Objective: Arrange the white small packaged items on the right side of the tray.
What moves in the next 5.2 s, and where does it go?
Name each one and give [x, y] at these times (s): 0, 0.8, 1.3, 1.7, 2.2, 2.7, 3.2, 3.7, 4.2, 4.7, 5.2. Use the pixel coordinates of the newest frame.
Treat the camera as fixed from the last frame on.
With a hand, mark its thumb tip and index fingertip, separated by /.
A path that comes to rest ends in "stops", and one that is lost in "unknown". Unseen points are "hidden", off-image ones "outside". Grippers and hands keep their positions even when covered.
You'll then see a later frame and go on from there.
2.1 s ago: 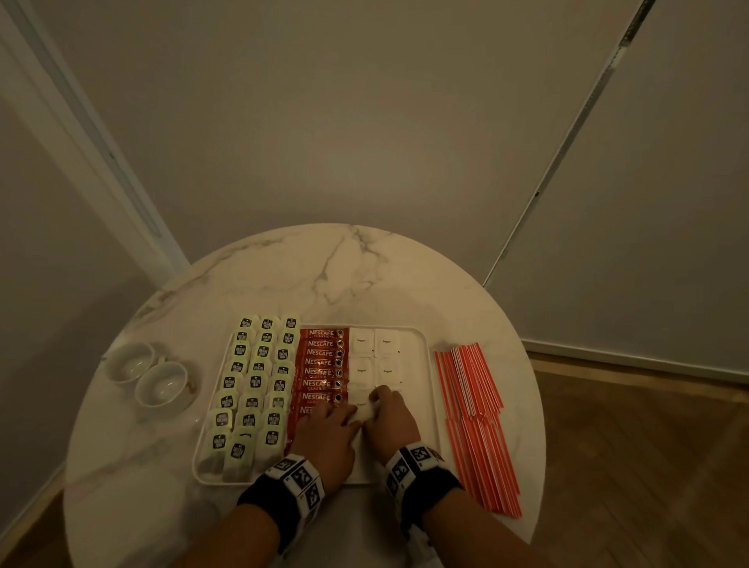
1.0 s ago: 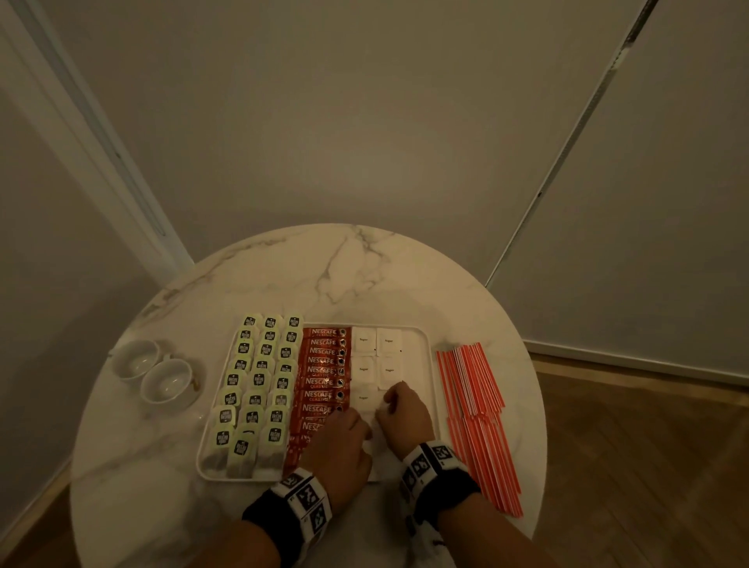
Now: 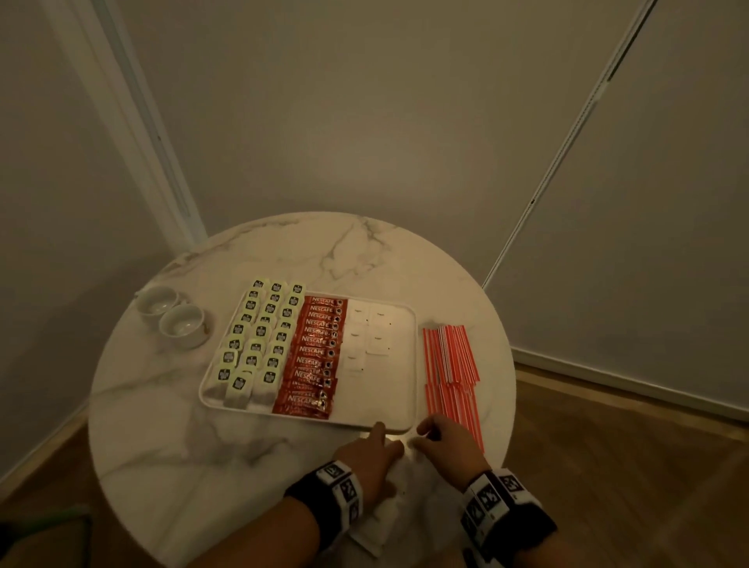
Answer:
white sugar packet: hidden [370, 394] [354, 382] [354, 364] [335, 365] [342, 351] [348, 373] [350, 378] stops
left hand: [393, 492]/[400, 451] [346, 412]/[340, 410] [358, 354]/[359, 361] [349, 348]/[351, 356] [338, 335]/[332, 355] [341, 327]/[333, 342] [345, 379]/[339, 384] [341, 383]/[339, 390] [329, 380]/[328, 391] [326, 387]/[326, 396] [329, 390]/[337, 384]
right hand: [414, 438]/[418, 432] [373, 407]/[375, 407] [368, 376]/[365, 368] [364, 365]/[365, 364] [344, 348]/[342, 356] [349, 347]/[344, 355] [357, 361]/[354, 366] [361, 387]/[363, 380] [362, 385]/[366, 379] [361, 382]/[366, 378] [358, 379]/[367, 381]

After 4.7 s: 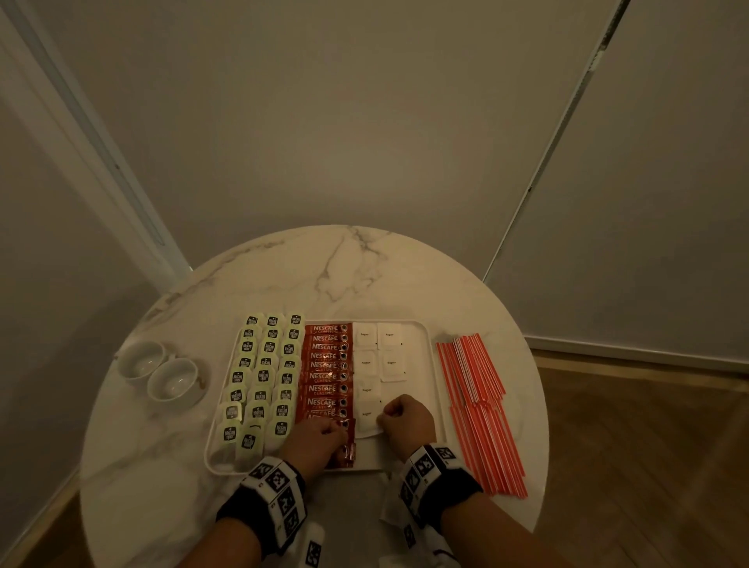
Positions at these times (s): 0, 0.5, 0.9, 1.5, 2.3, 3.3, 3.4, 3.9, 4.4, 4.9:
white sugar packet: hidden hidden hidden hidden [356, 400] [364, 460] [364, 458] [371, 443] stops
left hand: [346, 433]/[347, 443] [349, 435]/[356, 424] [358, 442]/[359, 419] [350, 434]/[360, 416] [348, 386]/[352, 386] [363, 439]/[365, 448] [359, 437]/[363, 443] [345, 430]/[354, 439] [347, 441]/[356, 444] [345, 444]/[354, 447]
right hand: [381, 417]/[385, 411] [377, 414]/[387, 414] [374, 412]/[384, 416] [375, 410]/[389, 415] [366, 392]/[360, 407] [369, 448]/[373, 459] [371, 458]/[375, 459] [388, 446]/[392, 432] [382, 448]/[386, 437] [380, 446]/[386, 436]

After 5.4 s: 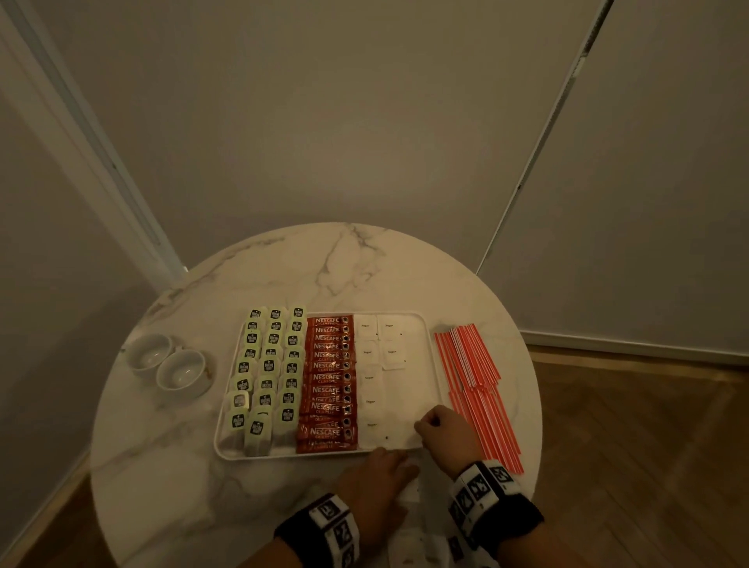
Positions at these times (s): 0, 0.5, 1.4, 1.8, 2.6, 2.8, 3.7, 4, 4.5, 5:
white sugar packet: [411, 483] [404, 467] [389, 482] [381, 419] [387, 398] [390, 399] [397, 376] stops
left hand: [407, 503]/[419, 458] [396, 499]/[401, 477] [387, 481]/[374, 459] [369, 398]/[372, 404] [385, 382]/[385, 383] [389, 392]/[387, 393] [375, 405]/[377, 392] [375, 408]/[375, 392] [376, 397]/[379, 385] [377, 396]/[380, 382]
right hand: [418, 423]/[421, 431] [412, 469]/[420, 490] [392, 483]/[402, 487] [386, 425]/[381, 417] [397, 396]/[389, 394] [399, 398]/[392, 386] [414, 382]/[411, 375] [415, 381]/[411, 376] [408, 373]/[410, 368] [411, 365]/[408, 350]

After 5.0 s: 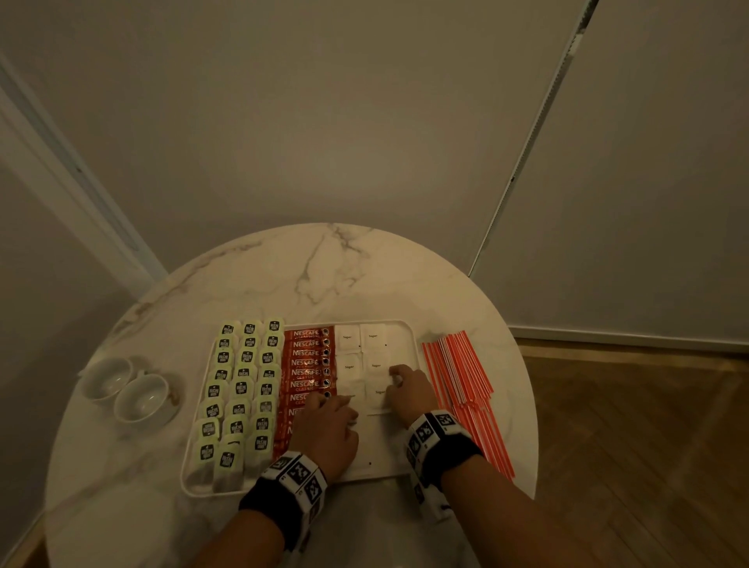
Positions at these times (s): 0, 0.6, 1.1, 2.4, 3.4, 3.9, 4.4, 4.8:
white sugar packet: hidden hidden hidden [352, 415] [384, 423] stops
left hand: [356, 421]/[361, 403] [379, 567]/[370, 526] [384, 560]/[379, 554] [340, 411]/[339, 421] [343, 435]/[353, 429] [345, 448]/[352, 436] stops
right hand: [395, 381]/[393, 364] [394, 505]/[401, 502] [390, 544]/[393, 532] [358, 422]/[362, 405] [396, 430]/[399, 420] [399, 425]/[399, 417] stops

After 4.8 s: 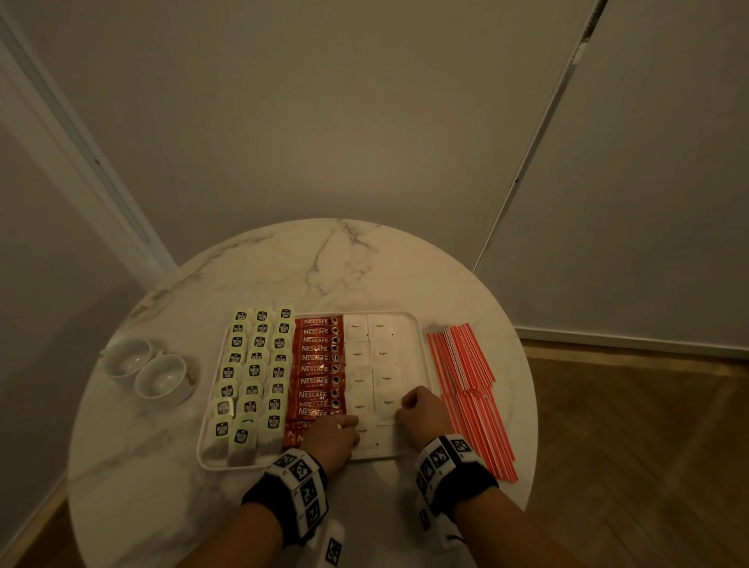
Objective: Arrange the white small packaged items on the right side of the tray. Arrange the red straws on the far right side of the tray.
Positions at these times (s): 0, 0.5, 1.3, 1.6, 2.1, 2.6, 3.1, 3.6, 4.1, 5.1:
white sugar packet: hidden [355, 410] [382, 395] [369, 407] [372, 396] [377, 419] [389, 430] stops
bunch of red straws: [481, 432] [481, 432] [481, 432] [481, 432] [481, 432] [481, 432] [481, 432] [481, 432] [481, 432] [472, 419]
left hand: [355, 431]/[360, 416] [349, 361]/[356, 341] [370, 405]/[366, 417] [356, 387]/[358, 395] [366, 401]/[370, 400] [372, 405]/[374, 412] [367, 415]/[375, 428] [361, 493]/[365, 469] [360, 470]/[368, 455] [346, 479]/[362, 479]
right hand: [404, 409]/[404, 402] [355, 408]/[354, 418] [384, 392]/[376, 394] [375, 406]/[375, 406] [386, 405]/[381, 399] [388, 407]/[383, 409] [398, 434]/[404, 416] [407, 431]/[409, 420] [406, 432]/[406, 425] [459, 432]/[491, 425]

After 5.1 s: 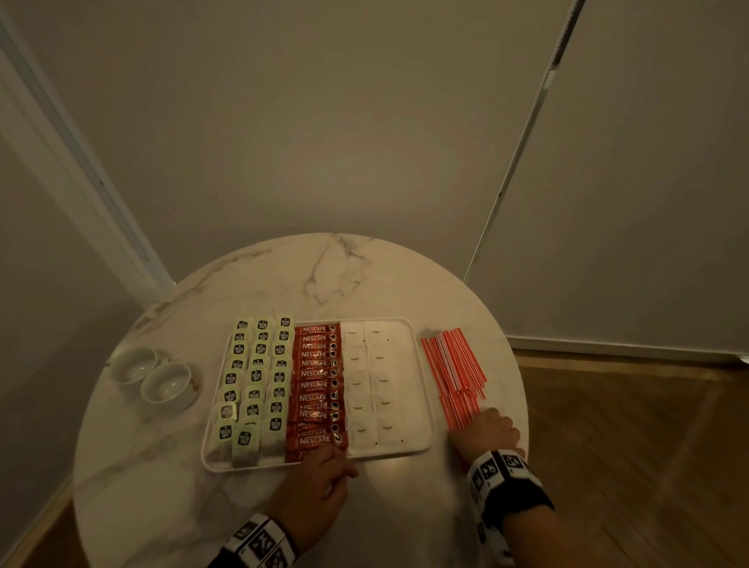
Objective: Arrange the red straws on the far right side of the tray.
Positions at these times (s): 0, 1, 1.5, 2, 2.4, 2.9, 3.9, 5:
bunch of red straws: [465, 413] [455, 428] [452, 404] [402, 465] [399, 460] [400, 362] [401, 326] [405, 334]
left hand: [347, 473]/[363, 473] [357, 482]/[373, 481] [377, 467]/[383, 447] [420, 478]/[415, 434] [416, 463]/[414, 431] [390, 361]/[379, 358] [382, 362]/[385, 350] [404, 381]/[408, 378]
right hand: [454, 430]/[484, 423] [458, 439]/[460, 444] [439, 410]/[440, 395] [394, 475]/[386, 442] [386, 466]/[380, 448] [393, 388]/[395, 389] [405, 351]/[409, 344] [408, 360]/[409, 345]

